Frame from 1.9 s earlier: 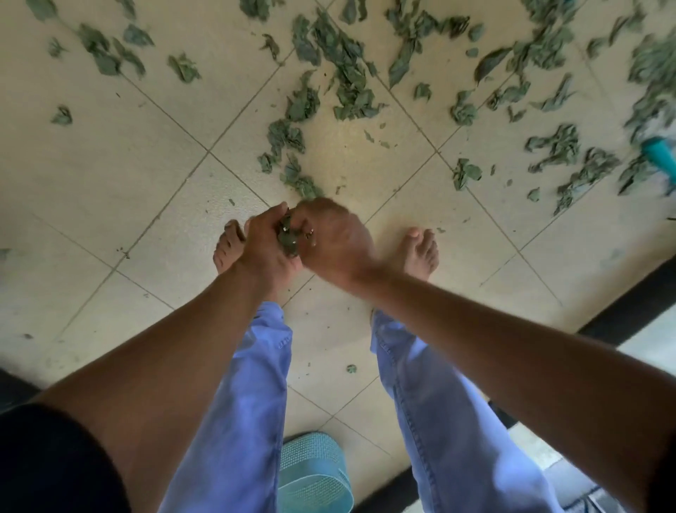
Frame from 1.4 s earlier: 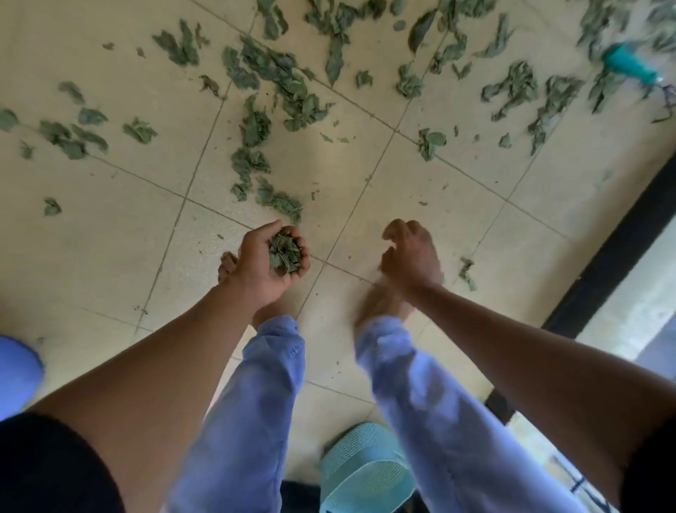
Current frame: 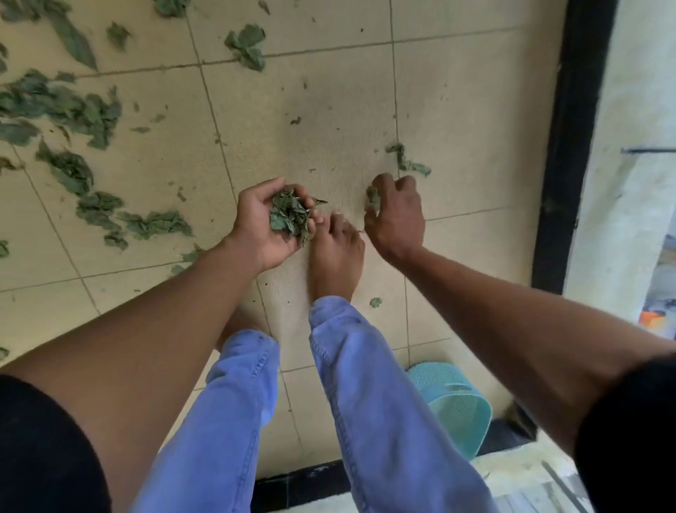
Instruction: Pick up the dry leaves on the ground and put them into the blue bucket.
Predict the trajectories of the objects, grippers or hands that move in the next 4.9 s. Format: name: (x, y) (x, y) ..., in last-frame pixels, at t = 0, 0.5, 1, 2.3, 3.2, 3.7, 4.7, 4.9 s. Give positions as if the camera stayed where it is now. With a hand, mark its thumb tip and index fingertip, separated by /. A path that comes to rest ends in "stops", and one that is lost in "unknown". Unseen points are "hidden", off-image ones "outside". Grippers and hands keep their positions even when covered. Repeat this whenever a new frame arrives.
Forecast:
bunch of dry green leaves: (289, 214) (292, 214) (297, 208) (322, 227) (287, 253) (220, 228) (95, 318) (101, 345)
small crumpled leaf clump: (373, 198) (351, 194) hidden hidden hidden hidden hidden hidden
small round leaf: (375, 303) (375, 303) (375, 303) hidden (347, 237) hidden hidden hidden
left hand: (287, 183)/(305, 196) (288, 184)/(310, 191) (297, 172)/(314, 183) (336, 191)/(341, 209) (300, 218)/(304, 236) (232, 172)/(236, 195) (67, 266)/(86, 259) (78, 297)/(87, 312)
right hand: (378, 211)/(378, 192) (360, 197)/(358, 191) (370, 178)/(364, 160) (403, 286)/(400, 268) (355, 243)/(362, 243) (284, 221)/(287, 187) (106, 309)/(77, 306) (96, 339)/(86, 342)

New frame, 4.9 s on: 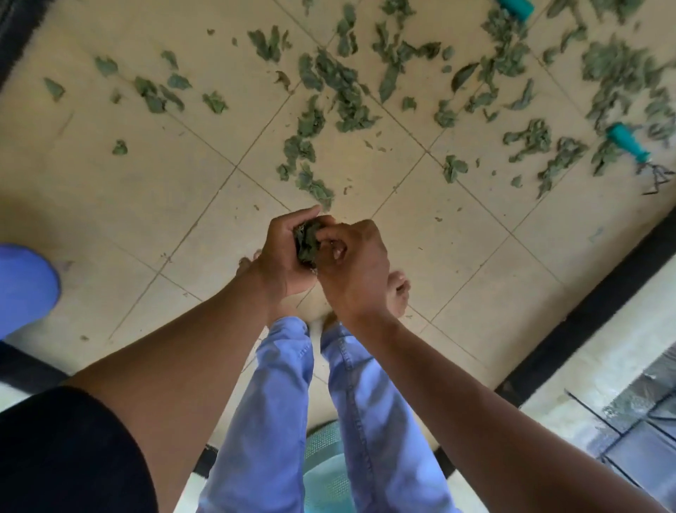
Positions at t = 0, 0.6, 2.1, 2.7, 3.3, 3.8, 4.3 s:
bunch of dry green leaves: (306, 242) (252, 254) (246, 250) (260, 257) (262, 226) (254, 236) (250, 199)
elongated dry leaf clump: (315, 187) (315, 187) (315, 187) (315, 187) (315, 187) (317, 183) (267, 199)
left hand: (321, 209)/(332, 225) (251, 228)/(257, 237) (239, 229)/(248, 232) (254, 235)/(266, 237) (258, 205)/(267, 207) (250, 215)/(261, 218) (245, 178)/(264, 177)
right hand: (331, 243)/(318, 238) (317, 238)/(312, 218) (304, 231)/(308, 219) (299, 223)/(292, 223) (325, 191)/(328, 182) (320, 193)/(322, 203) (251, 200)/(252, 189)

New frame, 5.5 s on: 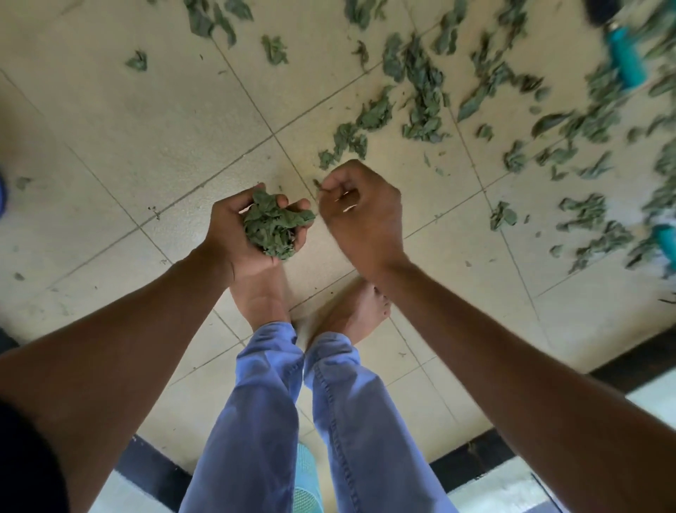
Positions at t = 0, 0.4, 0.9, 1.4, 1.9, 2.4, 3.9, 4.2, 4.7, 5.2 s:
bunch of dry green leaves: (272, 225) (277, 207) (280, 209) (262, 191) (249, 157) (237, 189) (282, 169) (291, 186) (311, 158) (309, 163)
dry green leaf clump: (348, 142) (348, 142) (348, 142) (348, 142) (348, 142) (348, 142) (347, 143) (357, 156) hidden hidden
left hand: (269, 189)/(283, 203) (283, 178)/(311, 189) (283, 178)/(291, 191) (272, 154)/(284, 151) (251, 121)/(249, 147) (236, 141)/(240, 161) (276, 123)/(289, 147) (277, 146)/(298, 164) (312, 118)/(330, 135) (309, 131)/(307, 141)
right hand: (331, 196)/(327, 192) (295, 236)/(290, 218) (321, 217)/(309, 202) (263, 143)/(258, 133) (256, 204)/(242, 183) (324, 179)/(321, 153) (352, 150)/(362, 133) (359, 165)/(362, 160) (329, 165)/(329, 158) (391, 121)/(375, 102)

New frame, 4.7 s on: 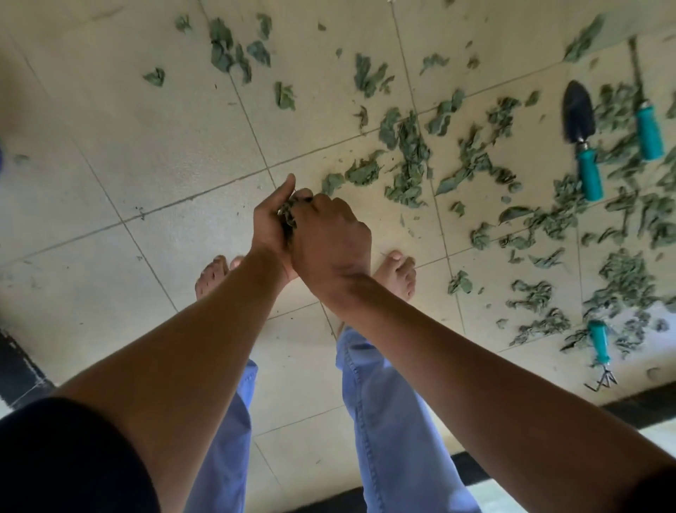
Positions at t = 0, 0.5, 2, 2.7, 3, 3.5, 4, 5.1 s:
bunch of dry green leaves: (286, 217) (288, 213) (263, 222) (262, 215) (262, 210) (257, 223) (270, 231) (246, 226)
dry green leaf clump: (363, 170) (363, 170) (358, 181) (260, 205) hidden hidden hidden hidden
curled dry green leaves: (333, 183) (333, 183) (333, 183) (333, 183) (333, 183) (330, 186) (285, 206) hidden
left hand: (296, 181)/(306, 203) (294, 185)/(290, 194) (267, 192)/(267, 201) (275, 189)/(274, 198) (273, 177)/(272, 191) (264, 190)/(264, 202) (278, 198)/(282, 208) (253, 191)/(256, 205)
right hand: (302, 225)/(303, 218) (373, 186)/(363, 166) (382, 191)/(371, 182) (290, 218)/(282, 215) (286, 239)/(277, 225) (343, 191)/(344, 173) (303, 215)/(305, 209) (319, 262)/(315, 217)

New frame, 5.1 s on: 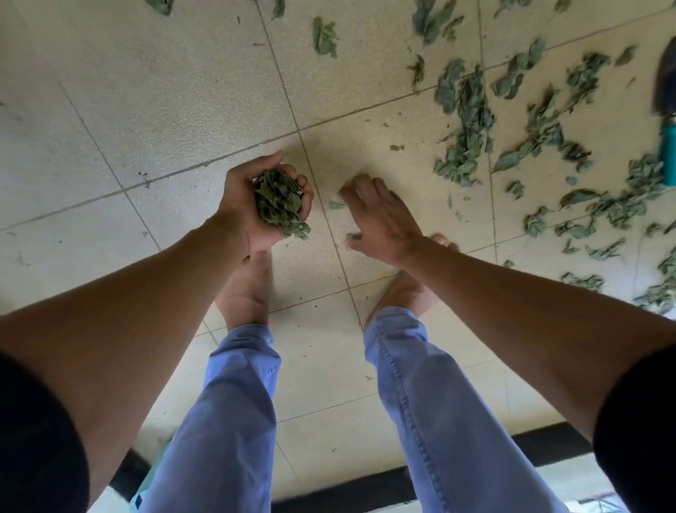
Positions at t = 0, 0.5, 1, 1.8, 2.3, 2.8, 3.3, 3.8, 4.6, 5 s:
bunch of dry green leaves: (279, 201) (277, 222) (277, 222) (267, 227) (350, 218) (508, 158) (435, 172) (399, 165) (456, 156) (458, 154)
large dry leaf clump: (462, 160) (462, 160) (462, 160) (462, 160) (462, 160) (462, 160) (462, 160) (448, 161) (459, 156) hidden
left hand: (288, 158)/(293, 176) (286, 181)/(291, 198) (289, 181)/(293, 199) (276, 182)/(281, 201) (381, 148)/(387, 191) (561, 61)/(570, 111) (454, 112)/(444, 142) (414, 112)/(409, 138) (476, 116)/(488, 138) (480, 120)/(491, 149)
right hand: (353, 245)/(352, 193) (358, 221)/(345, 215) (350, 224)/(342, 204) (349, 213)/(337, 207) (388, 212)/(374, 194) (593, 152)/(546, 137) (540, 178)/(528, 154) (470, 176)/(464, 146) (490, 172)/(494, 148) (470, 163)/(461, 156)

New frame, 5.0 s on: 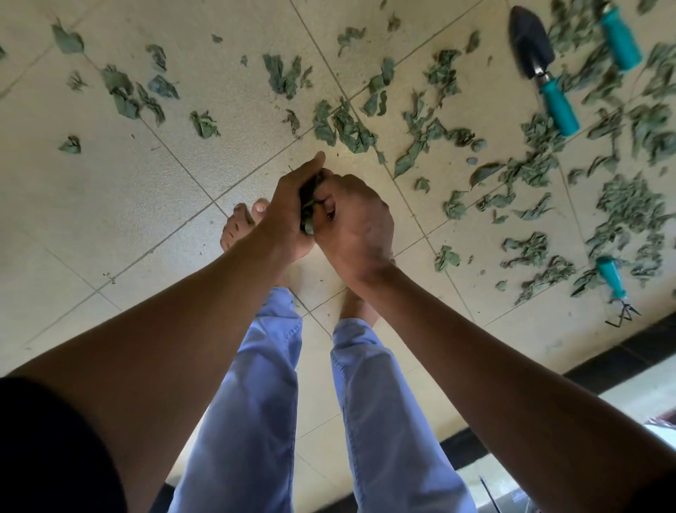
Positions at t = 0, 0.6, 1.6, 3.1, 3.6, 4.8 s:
bunch of dry green leaves: (308, 203) (287, 183) (271, 165) (264, 178) (257, 178) (239, 170)
dry green leaf clump: (353, 129) (352, 107) (278, 154) hidden hidden hidden
small dry leaf clump: (323, 123) (323, 123) (323, 123) (321, 121) (258, 162) hidden
left hand: (325, 165)/(322, 198) (293, 138)/(290, 155) (261, 121)/(286, 144) (264, 131)/(267, 148) (256, 132)/(264, 147) (234, 129)/(226, 144)
right hand: (325, 204)/(318, 200) (364, 148)/(343, 108) (293, 169)/(285, 166) (338, 132)/(321, 125) (261, 176)/(246, 159) (293, 144)/(265, 72)

